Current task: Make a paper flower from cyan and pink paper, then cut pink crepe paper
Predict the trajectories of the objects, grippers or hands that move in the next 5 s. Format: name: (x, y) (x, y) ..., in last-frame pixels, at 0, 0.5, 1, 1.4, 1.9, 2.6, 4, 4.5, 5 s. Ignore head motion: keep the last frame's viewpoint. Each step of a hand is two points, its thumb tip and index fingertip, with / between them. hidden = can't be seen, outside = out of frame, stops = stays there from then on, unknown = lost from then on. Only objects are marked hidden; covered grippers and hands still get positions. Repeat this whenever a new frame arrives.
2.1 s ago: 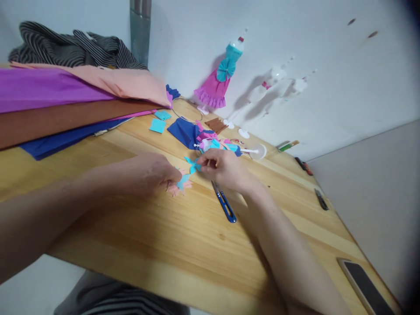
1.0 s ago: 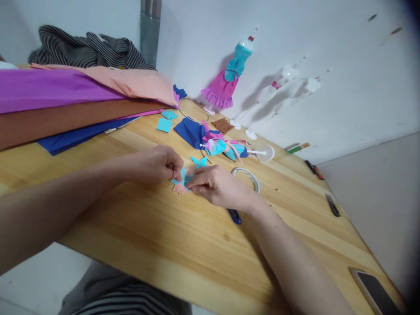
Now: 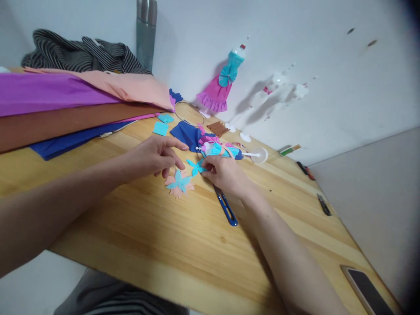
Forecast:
cyan paper petal cutout: (196, 167) (188, 165) (187, 168) (184, 167) (182, 167) (183, 164) (181, 170) (179, 181) (179, 183)
left hand: (176, 164)/(187, 151) (186, 171)/(186, 139) (184, 168)/(190, 142) (181, 164)/(187, 140) (181, 162)/(186, 141) (180, 160)/(185, 144) (186, 169)/(191, 154) (184, 174)/(186, 160) (179, 175)/(182, 160)
right hand: (206, 172)/(203, 171) (195, 167)/(198, 172) (193, 163)/(197, 175) (193, 163)/(196, 174) (185, 171)/(192, 177) (186, 172)/(192, 173) (186, 170)/(186, 165) (183, 180)/(186, 179) (186, 184)/(188, 184)

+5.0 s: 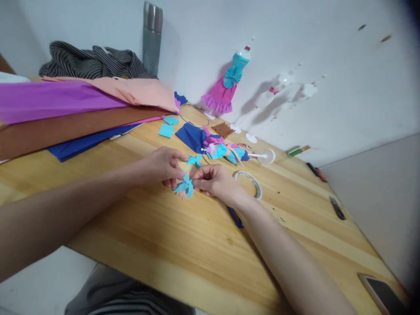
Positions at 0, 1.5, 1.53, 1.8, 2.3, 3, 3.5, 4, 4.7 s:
left hand: (185, 176)/(188, 161) (192, 172)/(194, 150) (192, 172)/(193, 150) (190, 174)/(193, 156) (192, 176)/(199, 161) (185, 181)/(193, 170) (180, 178)/(190, 171) (179, 176)/(189, 171) (178, 177)/(188, 167)
right hand: (192, 184)/(194, 184) (194, 181)/(191, 158) (194, 181)/(191, 160) (195, 181)/(190, 164) (195, 183)/(188, 169) (196, 187)/(185, 179) (197, 188)/(184, 178) (197, 188)/(183, 178) (198, 183)/(185, 187)

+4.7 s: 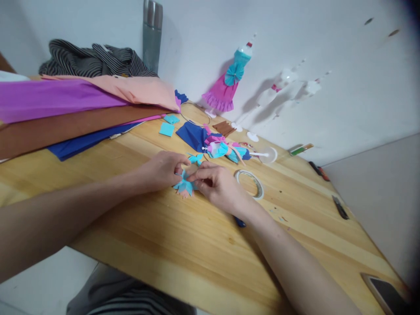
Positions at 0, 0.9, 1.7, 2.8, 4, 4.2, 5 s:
cyan paper petal cutout: (196, 159) (196, 159) (196, 159) (195, 156) (186, 155) (180, 153) (174, 143)
cyan paper petal cutout: hidden hidden hidden (200, 158) (210, 149) (213, 150) (201, 156)
left hand: (178, 176)/(189, 166) (177, 174)/(189, 167) (187, 163)/(188, 156) (190, 163)/(187, 140) (180, 155)/(180, 134) (176, 152)/(177, 133) (174, 145)/(177, 136)
right hand: (199, 182)/(185, 186) (196, 187)/(185, 193) (197, 186)/(189, 191) (200, 161)/(202, 165) (215, 153)/(217, 156) (216, 154)/(215, 157) (214, 162)/(207, 158)

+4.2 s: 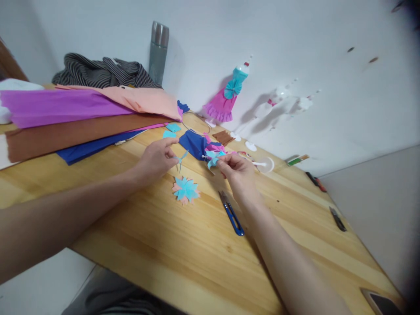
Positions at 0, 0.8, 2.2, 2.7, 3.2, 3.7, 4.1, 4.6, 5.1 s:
cyan paper petal cutout: (182, 160) (176, 151) (195, 201) (199, 202) (198, 200) (193, 211) (188, 208) (190, 199) (192, 199)
cyan paper petal cutout: (213, 158) (201, 164) (198, 169) stops
left hand: (178, 160)/(179, 141) (176, 153)/(179, 144) (194, 194)/(209, 179) (200, 196)/(213, 169) (201, 195)/(212, 157) (193, 204)/(211, 163) (191, 200)/(214, 168) (188, 191)/(213, 167) (193, 192)/(209, 174)
right hand: (215, 162)/(215, 165) (214, 170)/(207, 166) (213, 173)/(209, 180) (215, 168)/(212, 175) (213, 166)/(213, 173) (211, 169)/(207, 177) (220, 174)/(217, 180) (218, 168)/(216, 174) (221, 171)/(221, 176)

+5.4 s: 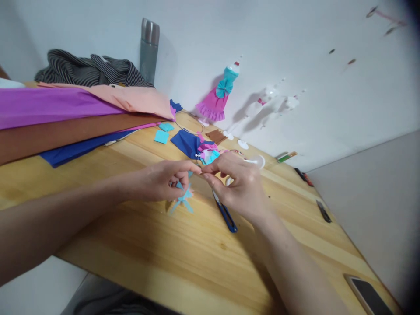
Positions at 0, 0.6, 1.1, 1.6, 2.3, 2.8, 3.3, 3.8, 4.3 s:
cyan paper petal cutout: (182, 199) (187, 207) (165, 164) (167, 165) (167, 165) (163, 168) (165, 149) (164, 164) (169, 157)
left hand: (185, 192)/(200, 176) (188, 198)/(201, 188) (169, 158)/(173, 153) (167, 158)/(170, 157) (167, 159)/(171, 158) (163, 160)/(161, 161) (156, 152)/(163, 145) (160, 156)/(160, 160) (169, 154)/(164, 163)
right hand: (208, 171)/(205, 178) (206, 176)/(203, 183) (196, 174)/(196, 174) (188, 187)/(179, 194) (183, 195)/(181, 201) (186, 196)/(183, 202) (185, 195)/(177, 200) stops

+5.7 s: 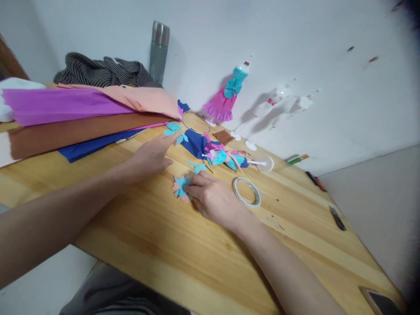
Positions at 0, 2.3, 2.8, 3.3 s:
cyan paper petal cutout: (180, 136) (174, 157) stops
left hand: (170, 156)/(179, 139) (183, 187)/(163, 191) unknown

